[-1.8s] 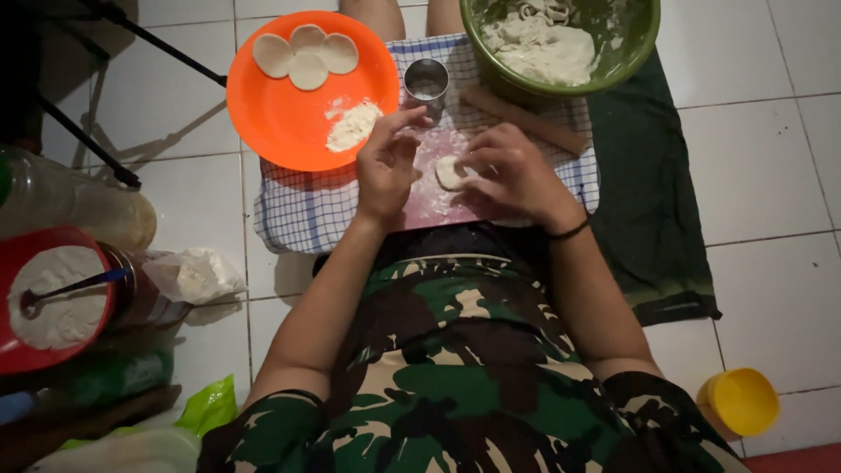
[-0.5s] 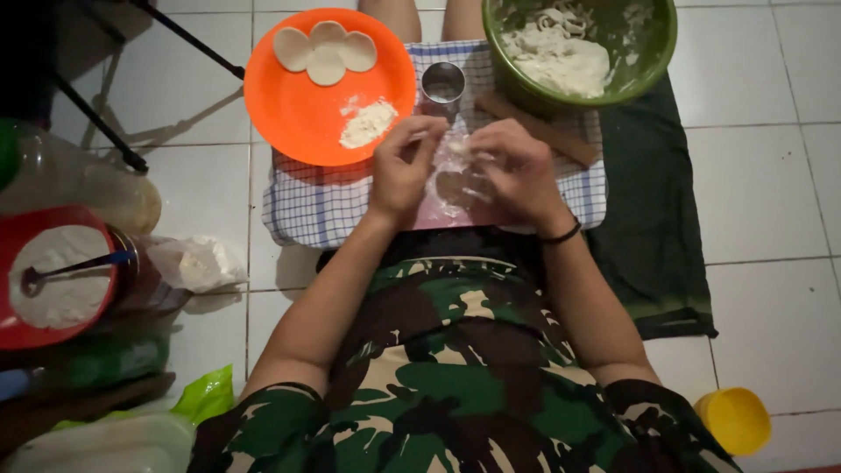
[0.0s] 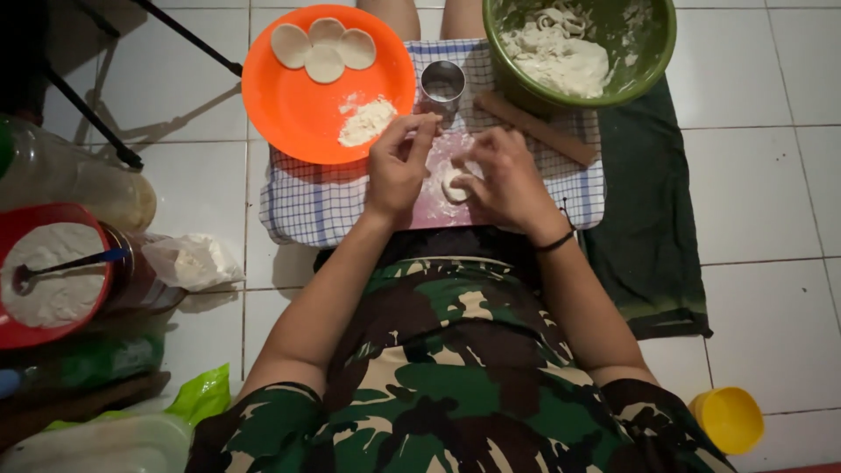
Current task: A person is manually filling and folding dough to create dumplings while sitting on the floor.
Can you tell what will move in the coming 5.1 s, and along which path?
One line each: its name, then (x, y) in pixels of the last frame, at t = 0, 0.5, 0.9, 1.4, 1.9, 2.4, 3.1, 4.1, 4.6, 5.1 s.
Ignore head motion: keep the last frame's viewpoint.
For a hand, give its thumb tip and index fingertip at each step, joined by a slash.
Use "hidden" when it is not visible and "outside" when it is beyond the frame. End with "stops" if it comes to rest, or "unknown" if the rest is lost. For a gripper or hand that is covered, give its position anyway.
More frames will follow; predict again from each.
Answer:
small white dough disc: (455, 181) (461, 134) (455, 139) (462, 132) (464, 137) (465, 139) (457, 134) (456, 141) stops
left hand: (432, 122)/(442, 118) (464, 152)/(457, 131) (458, 143)/(451, 135) (452, 142)/(446, 126) (458, 145)/(455, 122) (465, 151)/(459, 123) (444, 137)/(442, 129) (464, 160)/(455, 138) (465, 159)/(454, 134) (465, 154)/(456, 131)
right hand: (452, 183)/(457, 157) (466, 137)/(473, 114) (451, 157)/(461, 125) (469, 143)/(478, 119) (452, 152)/(465, 119) (459, 153)/(463, 137) (461, 154)/(486, 95) (464, 150)/(467, 140) (458, 151)/(461, 137) (455, 156)/(456, 146)

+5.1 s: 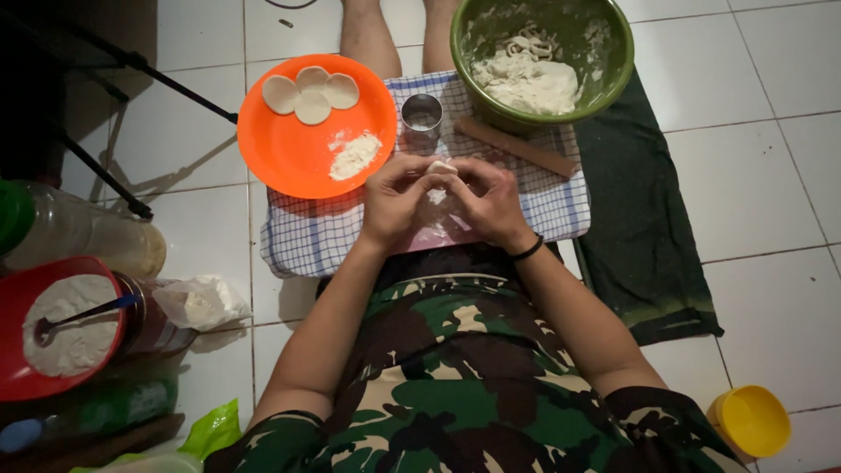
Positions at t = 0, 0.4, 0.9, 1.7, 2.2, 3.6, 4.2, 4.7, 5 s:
small white dough disc: (442, 168) (432, 161) (438, 167) (422, 151) (436, 157) (442, 181) (441, 162) (449, 169) (445, 173)
left hand: (449, 176)/(439, 156) (431, 161)/(426, 144) (442, 173)/(435, 153) (417, 149)/(411, 133) (438, 163)/(432, 142) (451, 194)/(445, 166) (440, 172)/(434, 151) (436, 173)/(438, 162) (445, 176)/(438, 155)
right hand: (439, 179)/(439, 170) (440, 172)/(437, 161) (445, 171)/(442, 164) (477, 192)/(455, 132) (441, 171)/(440, 143) (446, 198)/(445, 179) (448, 167)/(446, 159) (443, 176)/(444, 168) (445, 178)/(445, 177)

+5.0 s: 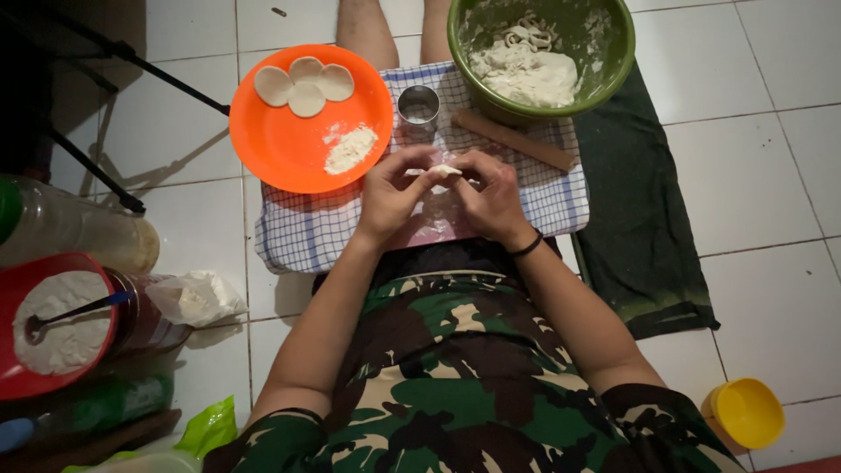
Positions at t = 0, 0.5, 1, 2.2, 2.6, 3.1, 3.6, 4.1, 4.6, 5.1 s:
left hand: (445, 173)/(437, 151) (425, 157)/(428, 150) (441, 176)/(438, 161) (437, 179)/(436, 168) (435, 174)/(429, 155) (436, 171)/(433, 168) (436, 175)/(430, 164) (440, 180)/(434, 157) (438, 176)/(434, 162) (435, 173)/(430, 159)
right hand: (444, 175)/(444, 173) (437, 180)/(446, 132) (451, 168)/(451, 153) (436, 182)/(436, 158) (435, 180)/(434, 167) (433, 183)/(433, 154) (432, 184)/(435, 165) (443, 174)/(442, 164) (438, 170)/(436, 162) (441, 171)/(439, 156)

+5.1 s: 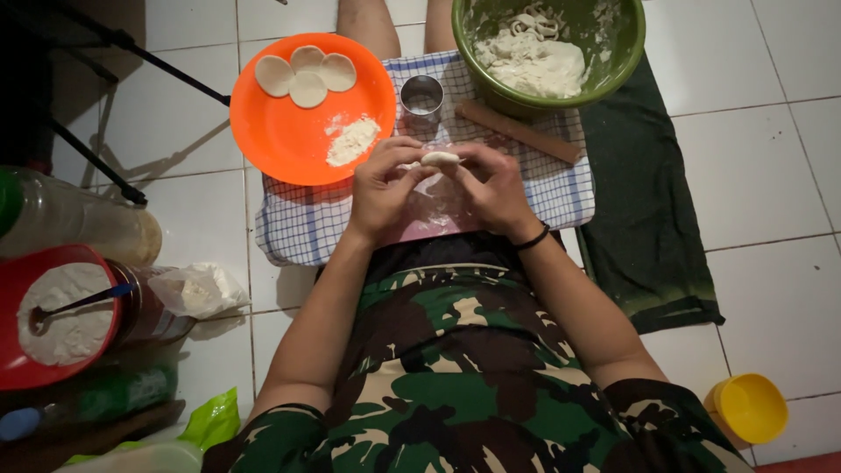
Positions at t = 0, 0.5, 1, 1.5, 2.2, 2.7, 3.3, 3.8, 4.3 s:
right hand: (442, 169)/(440, 153) (445, 164)/(443, 145) (446, 169)/(439, 160) (440, 184)/(441, 163) (432, 186)/(435, 169) (441, 174)/(441, 160) (443, 175)/(436, 163) (439, 181)/(435, 166) (444, 182)/(438, 172)

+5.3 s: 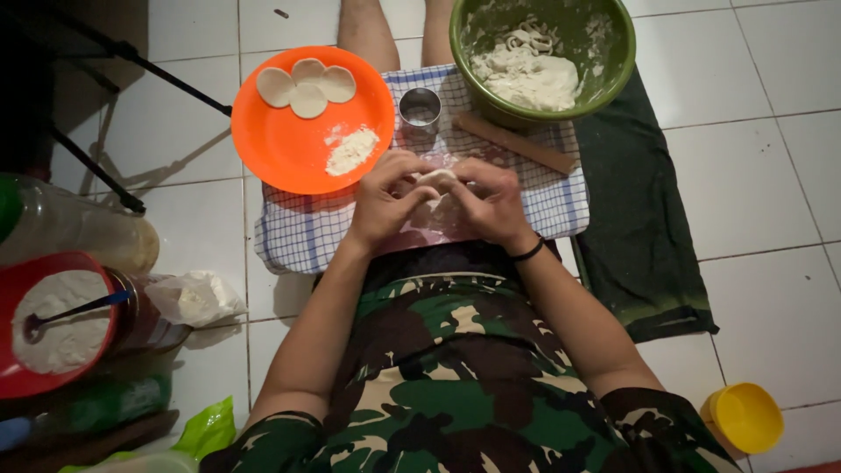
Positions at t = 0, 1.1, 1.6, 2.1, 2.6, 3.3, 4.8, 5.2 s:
small white dough disc: (438, 179) (443, 174) (438, 174) (436, 173) (449, 164) (439, 173) stops
right hand: (440, 181)/(442, 178) (441, 186)/(439, 168) (442, 188)/(437, 172) (440, 188)/(439, 172) (450, 170)/(447, 145) (445, 179)/(445, 160) (433, 188)/(439, 177) (441, 190)/(440, 178)

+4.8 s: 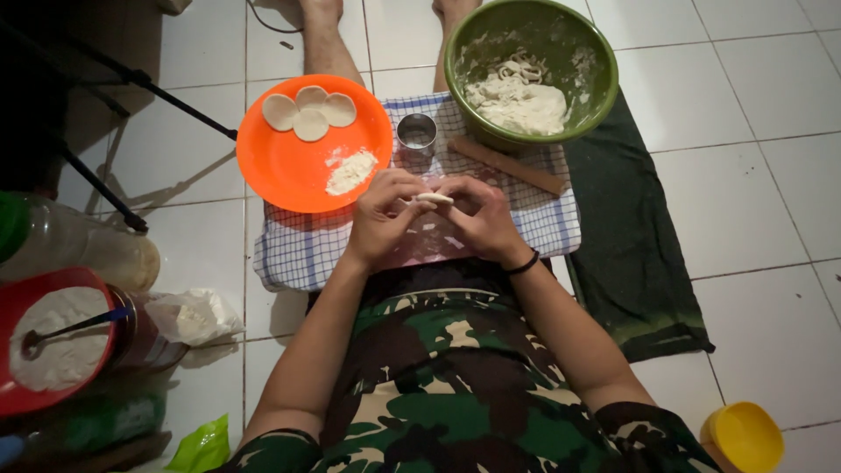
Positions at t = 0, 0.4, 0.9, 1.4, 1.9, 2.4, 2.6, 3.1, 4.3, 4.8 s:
left hand: (434, 202)/(429, 192) (431, 199)/(424, 173) (433, 206)/(423, 199) (430, 202)/(426, 185) (429, 199)/(424, 187) (431, 197)/(426, 194) (436, 210)/(424, 182) (426, 199)/(424, 193) (429, 199)/(425, 187) (426, 193)/(422, 182)

